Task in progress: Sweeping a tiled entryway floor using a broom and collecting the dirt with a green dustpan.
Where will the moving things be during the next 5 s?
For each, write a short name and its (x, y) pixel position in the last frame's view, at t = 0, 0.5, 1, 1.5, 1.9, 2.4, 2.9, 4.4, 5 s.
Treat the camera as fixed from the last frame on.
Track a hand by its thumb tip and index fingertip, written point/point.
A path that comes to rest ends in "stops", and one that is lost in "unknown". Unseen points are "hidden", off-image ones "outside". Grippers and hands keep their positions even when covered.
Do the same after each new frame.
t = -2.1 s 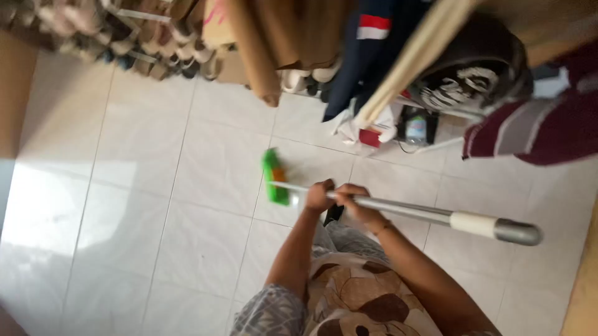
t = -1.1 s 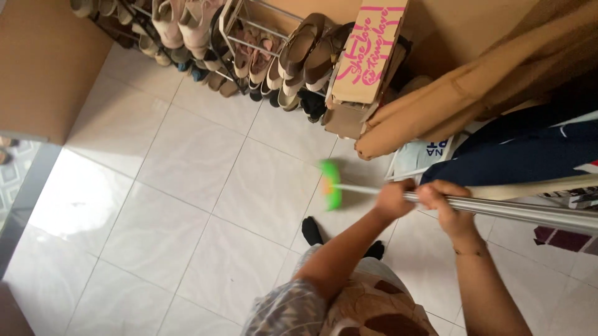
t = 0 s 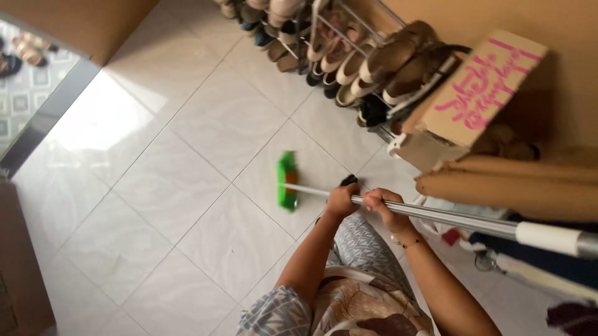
green broom with silver handle: (359, 200) (390, 125) (373, 85) (325, 122) (302, 43) (256, 14) outside outside outside
left hand: (364, 196)/(358, 192) (384, 118)/(379, 105) (384, 90)/(375, 81) (328, 125)/(322, 122) (302, 40)/(297, 34) (263, 16)/(256, 7) outside outside outside
right hand: (372, 199)/(370, 204) (371, 119)/(373, 127) (382, 66)/(379, 76) (333, 108)/(334, 116) (271, 29)/(283, 36) (224, 1)/(231, 8) outside outside outside

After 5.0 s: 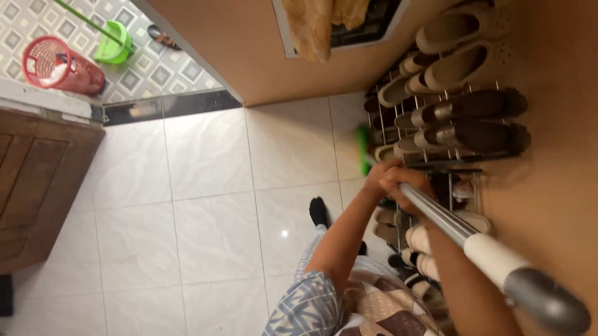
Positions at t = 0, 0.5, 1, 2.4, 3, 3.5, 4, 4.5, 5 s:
green broom with silver handle: (404, 188) (396, 139) (373, 129) (368, 87) (303, 88) (268, 79) (288, 69) (234, 75) (193, 134)
left hand: (404, 178)/(404, 168) (409, 144)/(408, 130) (380, 139)/(373, 130) (375, 106)/(358, 110) (316, 90)/(312, 86) (267, 79)/(264, 80) (312, 68)/(305, 61) (247, 73)/(241, 73) (198, 132)/(197, 137)
right hand: (388, 182)/(389, 185) (407, 132)/(406, 133) (389, 111)/(383, 120) (375, 68)/(375, 75) (302, 80)/(313, 82) (239, 81)/(253, 79) (273, 59)/(285, 66) (220, 59)/(233, 61) (180, 128)/(191, 117)

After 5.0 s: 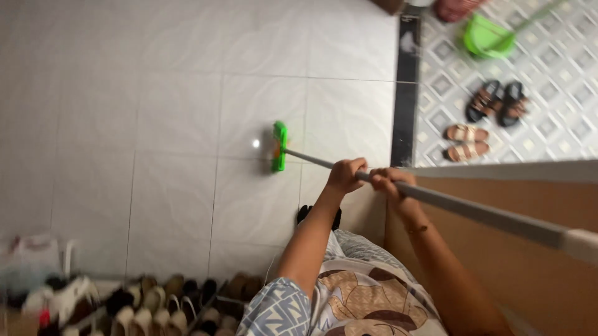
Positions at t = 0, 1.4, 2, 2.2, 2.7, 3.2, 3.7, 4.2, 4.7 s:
green broom with silver handle: (365, 176) (193, 199) (170, 197) (139, 177) (146, 153) (81, 132) (84, 71) (63, 93) (22, 12)
left hand: (368, 171)/(363, 169) (201, 190)/(196, 188) (169, 185)/(167, 188) (146, 171)/(146, 174) (159, 147)/(152, 150) (101, 128)/(98, 128) (102, 66)/(101, 65) (66, 80)/(78, 86) (45, 13)/(51, 17)
right hand: (374, 178)/(383, 191) (180, 220)/(182, 220) (155, 210)/(161, 208) (119, 196)/(128, 193) (124, 171)/(127, 172) (58, 132)/(63, 134) (66, 73)/(76, 76) (48, 93)/(52, 95) outside

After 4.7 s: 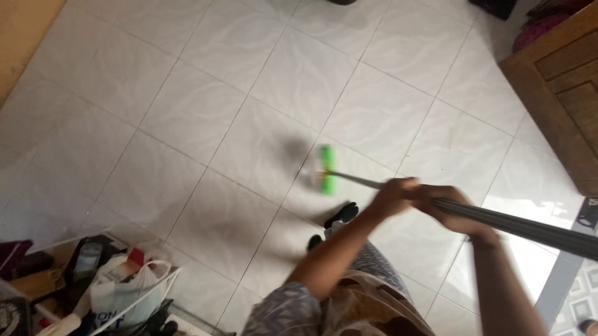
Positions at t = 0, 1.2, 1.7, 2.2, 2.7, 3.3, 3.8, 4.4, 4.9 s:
green broom with silver handle: (413, 196) (458, 156) (448, 77) (498, 69) (480, 43) outside outside outside outside
left hand: (423, 195)/(416, 192) (461, 149)/(449, 155) (442, 82)/(427, 79) (500, 78)/(498, 78) (474, 42)/(464, 42) (582, 40)/(573, 39) outside outside outside
right hand: (415, 203)/(411, 199) (443, 152)/(441, 149) (448, 60)/(445, 62) (489, 52)/(489, 52) (477, 23)/(479, 26) outside outside outside outside

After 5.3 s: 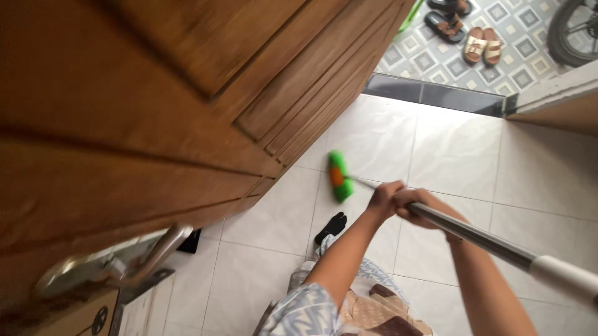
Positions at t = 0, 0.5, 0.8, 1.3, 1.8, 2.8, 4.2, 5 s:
green broom with silver handle: (409, 205) (418, 184) (461, 209) (430, 316) outside outside outside outside
left hand: (406, 195)/(402, 196) (419, 187)/(414, 180) (461, 220)/(459, 213) (423, 329)/(429, 335) outside outside outside outside
right hand: (395, 211)/(403, 214) (422, 186)/(429, 189) (471, 212)/(472, 219) (447, 303)/(438, 300) outside outside outside outside

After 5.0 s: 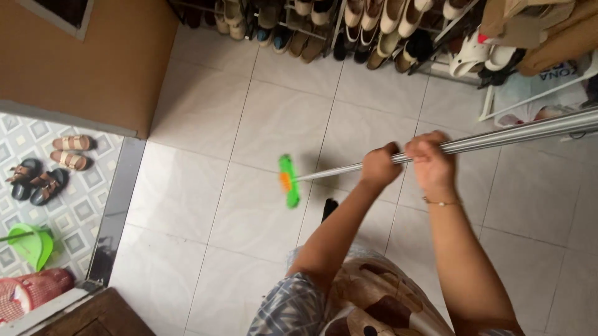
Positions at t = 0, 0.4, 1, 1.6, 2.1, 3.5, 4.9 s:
green broom with silver handle: (401, 159) (365, 150) (332, 61) (254, 45) (200, 80) outside outside
left hand: (396, 159)/(396, 153) (366, 151)/(358, 145) (348, 63)/(345, 57) (269, 58)/(264, 55) (215, 80)/(211, 80) outside outside
right hand: (427, 144)/(431, 152) (358, 144)/(357, 150) (330, 45)/(330, 53) (243, 10)/(249, 22) (185, 62)/(190, 68) outside outside

